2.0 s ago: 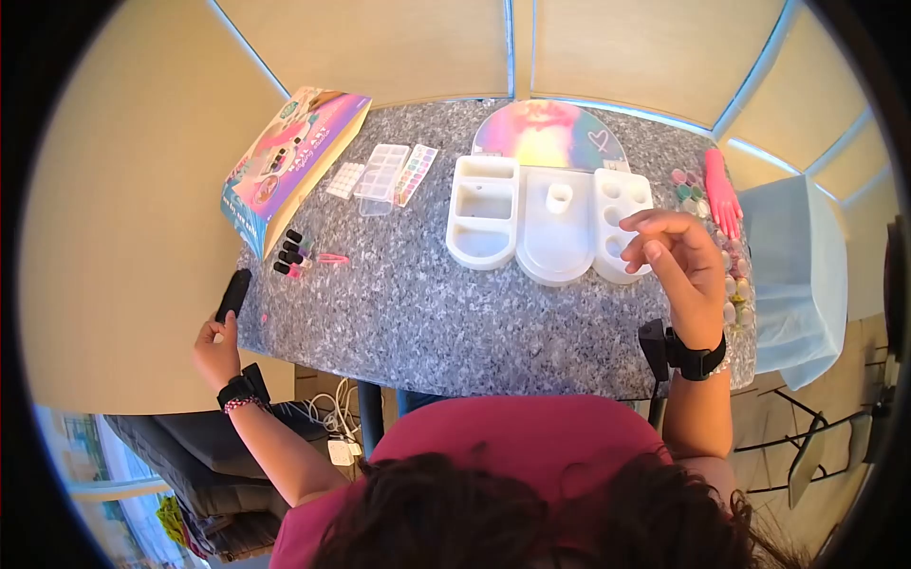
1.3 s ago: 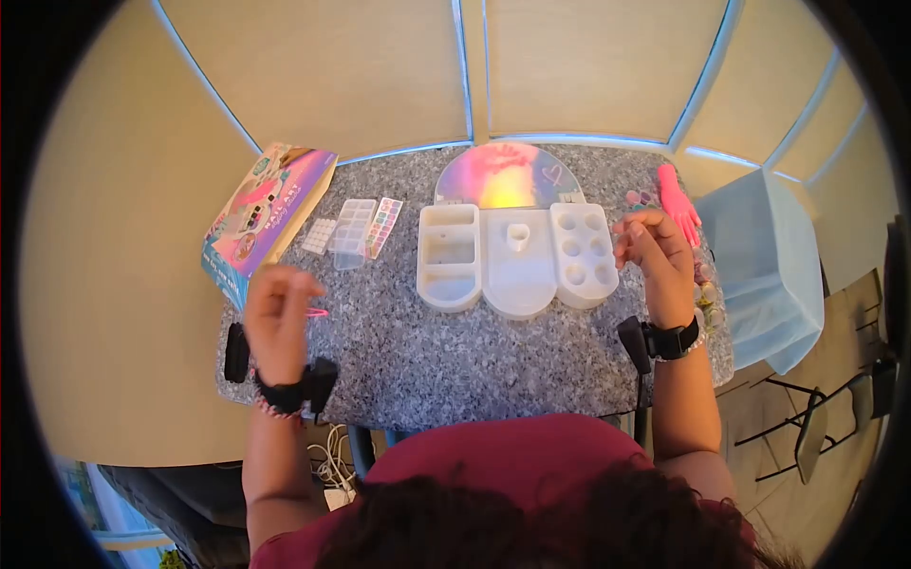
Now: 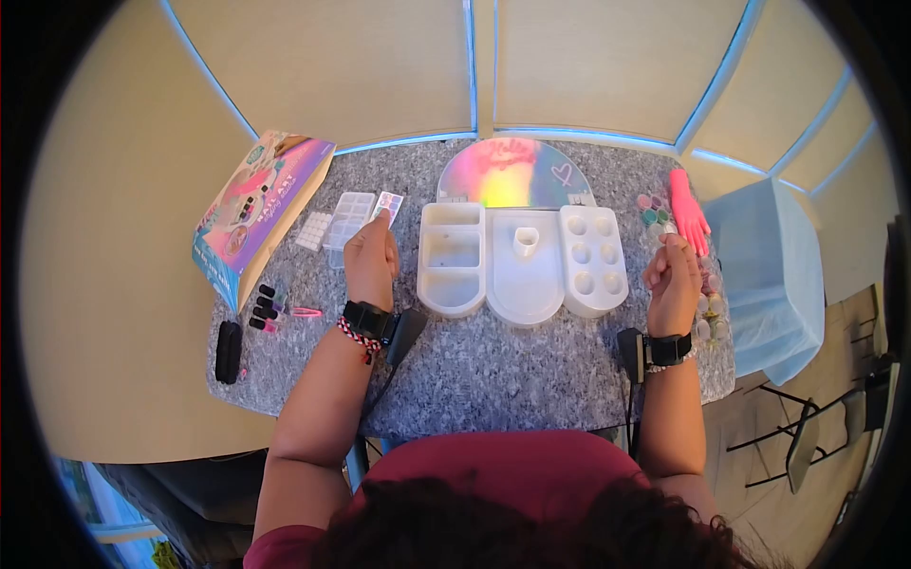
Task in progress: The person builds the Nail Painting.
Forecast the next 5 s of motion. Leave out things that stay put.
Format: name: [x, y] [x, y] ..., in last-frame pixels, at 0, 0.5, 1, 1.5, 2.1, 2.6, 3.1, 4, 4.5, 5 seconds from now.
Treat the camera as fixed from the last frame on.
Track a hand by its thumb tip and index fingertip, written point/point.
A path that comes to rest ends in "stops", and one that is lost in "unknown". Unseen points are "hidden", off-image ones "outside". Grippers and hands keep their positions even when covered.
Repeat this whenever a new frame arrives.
pink glitter pot: [645, 202] [645, 202] hidden hidden hidden hidden hidden [611, 207] [574, 217] [573, 222]
left hand: [380, 204]/[377, 248] [371, 205]/[373, 248] [392, 175]/[406, 188] [421, 165]/[427, 175] [436, 186]/[439, 173] [431, 200]/[435, 194] [429, 210]/[433, 207] [434, 226]/[443, 208] stops
right hand: [673, 235]/[661, 232] [668, 235]/[657, 234] [678, 188]/[662, 173] [618, 168]/[601, 173] [605, 178]/[596, 171] [605, 202]/[606, 198] [603, 202]/[600, 193] [613, 208]/[616, 202] [575, 220]/[577, 215] [657, 203]/[655, 197]

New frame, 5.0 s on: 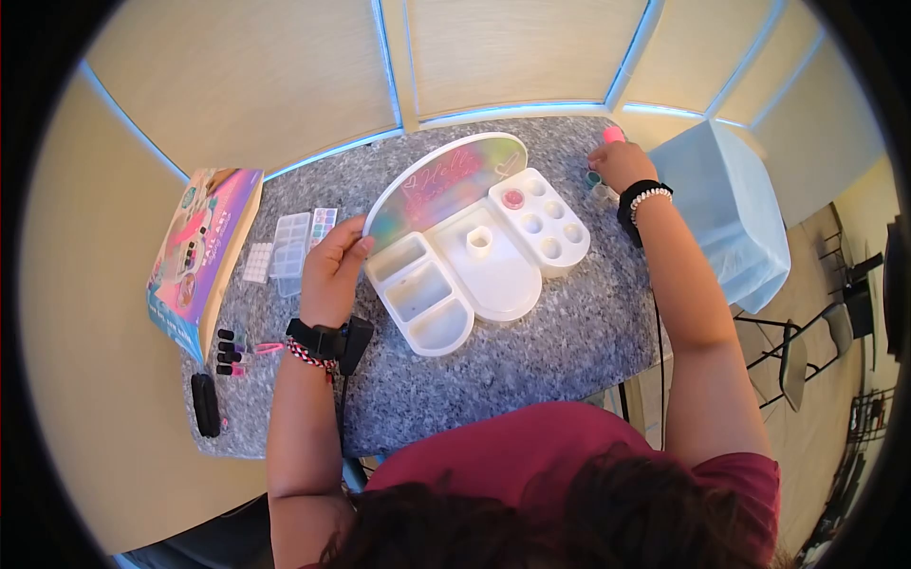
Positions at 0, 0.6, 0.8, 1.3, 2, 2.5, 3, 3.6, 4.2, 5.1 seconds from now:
purple glitter pot: hidden [530, 180] [530, 185] [530, 199] stops
blue glitter pot: [594, 178] hidden hidden hidden [531, 221] [529, 234] stops
green glitter pot: hidden hidden hidden hidden hidden hidden [553, 204] [543, 253] stops
silver glitter pot: hidden hidden hidden hidden hidden [601, 201] [601, 201] [601, 201] [552, 244] [538, 270]
white glitter pot: hidden hidden hidden hidden hidden [611, 192] [611, 192] [611, 192] [611, 192] [574, 230]
right hand: [596, 164]/[593, 158] [541, 185]/[546, 177] [536, 189]/[536, 179] [584, 174]/[585, 160] [531, 225]/[528, 201] [600, 174]/[600, 162] [565, 211]/[556, 193] [609, 211]/[599, 189] [556, 255]/[551, 233] [580, 233]/[578, 216]

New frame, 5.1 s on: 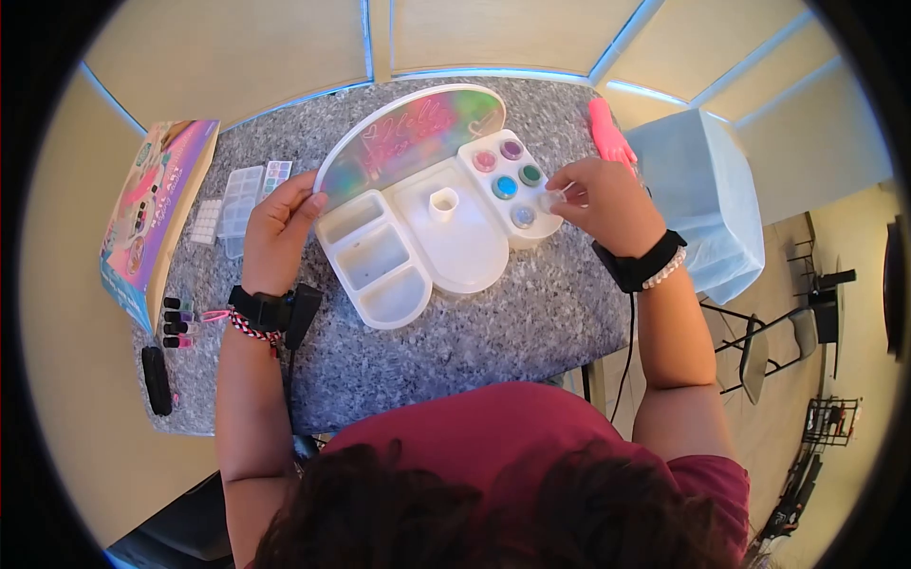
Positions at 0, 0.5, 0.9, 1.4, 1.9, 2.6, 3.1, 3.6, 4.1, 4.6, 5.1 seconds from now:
white nail organizer with holographic lid: [434, 208] [413, 209] stops
white glitter pot: [551, 199] [543, 214] [536, 246] [534, 249] hidden hidden hidden hidden hidden hidden hidden
pink nail polish bottle: [177, 341] [177, 341] [177, 341] [177, 348] [324, 274] [311, 269] stops
light pink nail polish bottle: [177, 329] [177, 329] [177, 329] [177, 329] [177, 329] [177, 329] [177, 329] [160, 308] [328, 256] [327, 268] [330, 260]
left hand: [320, 194]/[328, 172] [263, 176]/[265, 140] [144, 302]/[135, 302] [164, 345]/[158, 343] [309, 274]/[315, 243] [190, 278]/[166, 262] [166, 322]/[161, 316] [142, 319]/[124, 303] [332, 260]/[322, 243] [323, 276]/[309, 235] [329, 272]/[324, 241]
right hand: [557, 203]/[556, 185] [553, 221]/[553, 198] [540, 253]/[541, 226] [561, 224]/[559, 201] [524, 279]/[516, 223] [524, 282]/[513, 232] stops

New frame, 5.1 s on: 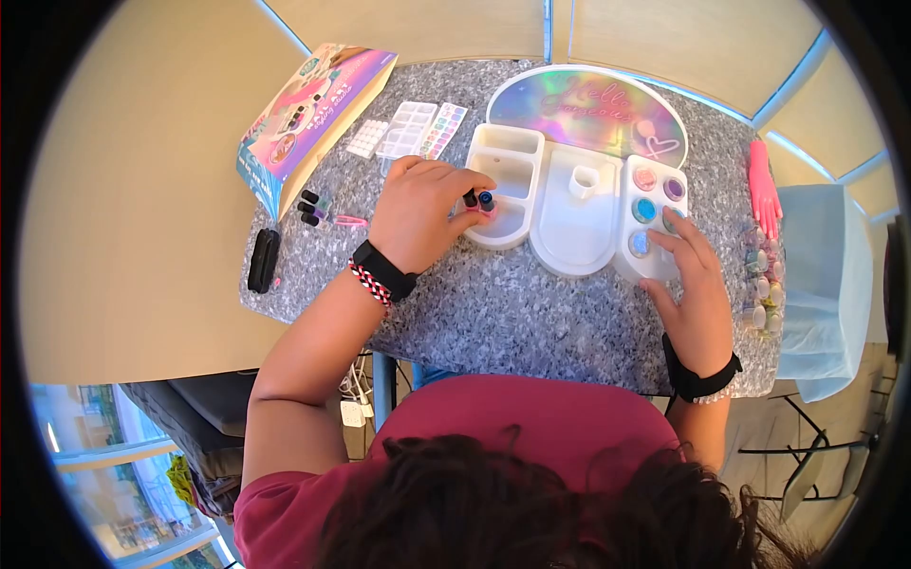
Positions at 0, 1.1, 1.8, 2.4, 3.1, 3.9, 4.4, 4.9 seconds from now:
purple nail polish bottle: [316, 220] [316, 220] [267, 180] [498, 202] stops
teal nail polish bottle: [316, 199] [316, 199] [316, 199] [316, 199] [319, 204] [418, 204] [514, 210] [514, 210]
left hand: [482, 215]/[486, 185] [310, 174]/[297, 169] [274, 174]/[261, 174] [507, 202]/[501, 189] [319, 187]/[304, 189] [527, 208]/[517, 195] [528, 204]/[522, 171] [310, 215]/[297, 202]

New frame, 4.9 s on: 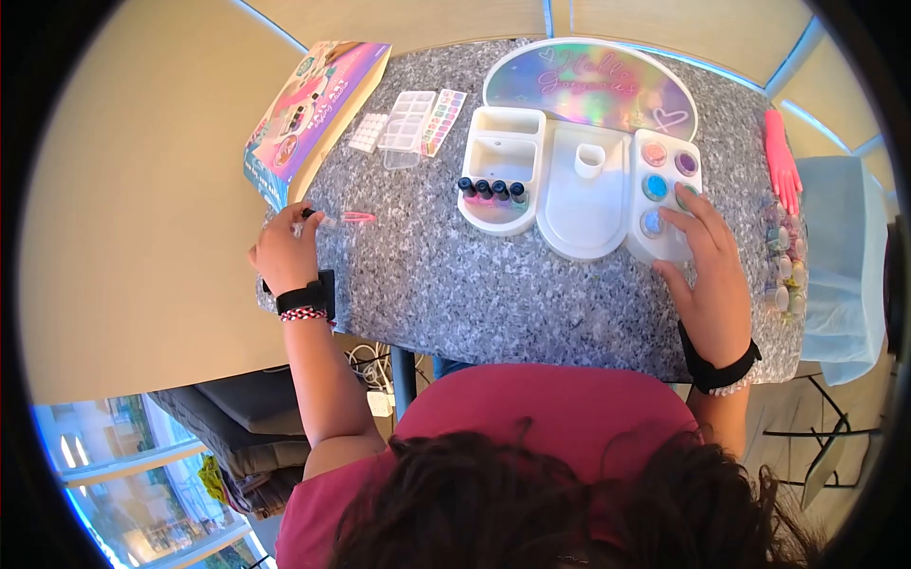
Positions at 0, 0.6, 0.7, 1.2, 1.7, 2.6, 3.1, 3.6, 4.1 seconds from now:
clear nail polish bottle: [317, 218] [478, 210] [479, 206] [512, 226] stops
pink tweezers: [357, 218] [357, 218] [357, 218] [358, 220] [526, 258] [544, 225] stops
left hand: [317, 214]/[302, 202] [481, 212]/[470, 197] [482, 210]/[470, 193] [351, 218]/[347, 206] [510, 266]/[511, 250] [431, 178]/[431, 213] [432, 104]/[435, 119] [396, 121]/[406, 105] [654, 295]/[680, 277]
right hand: [669, 263]/[669, 212] [667, 264]/[668, 212] [667, 263]/[668, 212] [670, 263]/[669, 210] [646, 257]/[650, 207] [561, 226]/[582, 218] [751, 223]/[761, 234] [814, 291]/[817, 288] [824, 313]/[826, 311]

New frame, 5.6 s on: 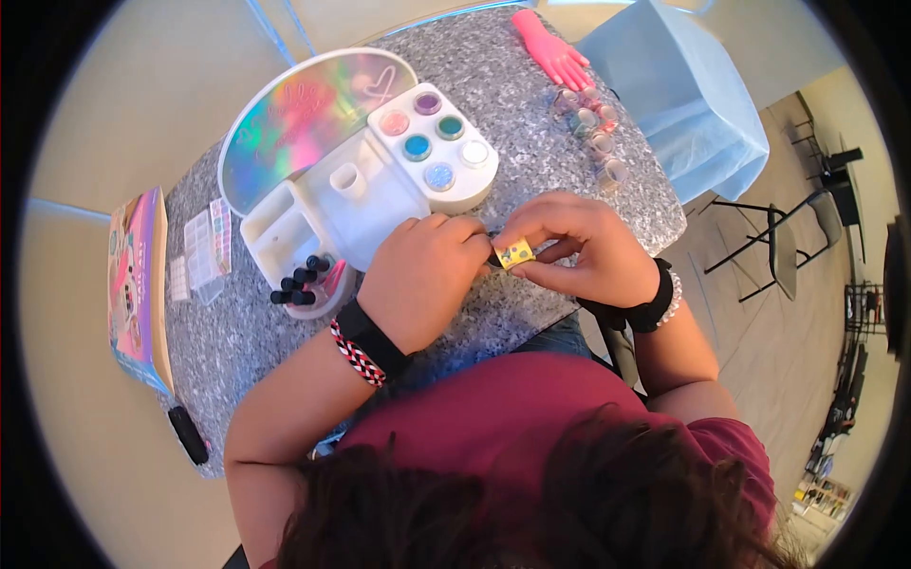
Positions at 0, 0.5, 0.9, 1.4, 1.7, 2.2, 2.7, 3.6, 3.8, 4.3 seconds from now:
small jar of yellow decorations: [512, 253] [489, 251] [481, 259] [479, 245] [481, 247] [485, 251] [485, 251] hidden hidden hidden
small jar of pink decorations: hidden hidden hidden hidden hidden [612, 116] [496, 227] [480, 243] stops
left hand: [477, 271]/[479, 250] [465, 276]/[469, 267] [464, 275]/[460, 266] [464, 273]/[458, 259] [495, 298]/[515, 225] [485, 295]/[498, 220] [469, 290]/[472, 253] stops
right hand: [523, 270]/[502, 244] [504, 263]/[495, 240] [502, 271]/[486, 256] [498, 270]/[489, 254] [555, 189]/[553, 175] [608, 123]/[612, 85] [501, 239]/[496, 210] [497, 260]/[486, 247] stops

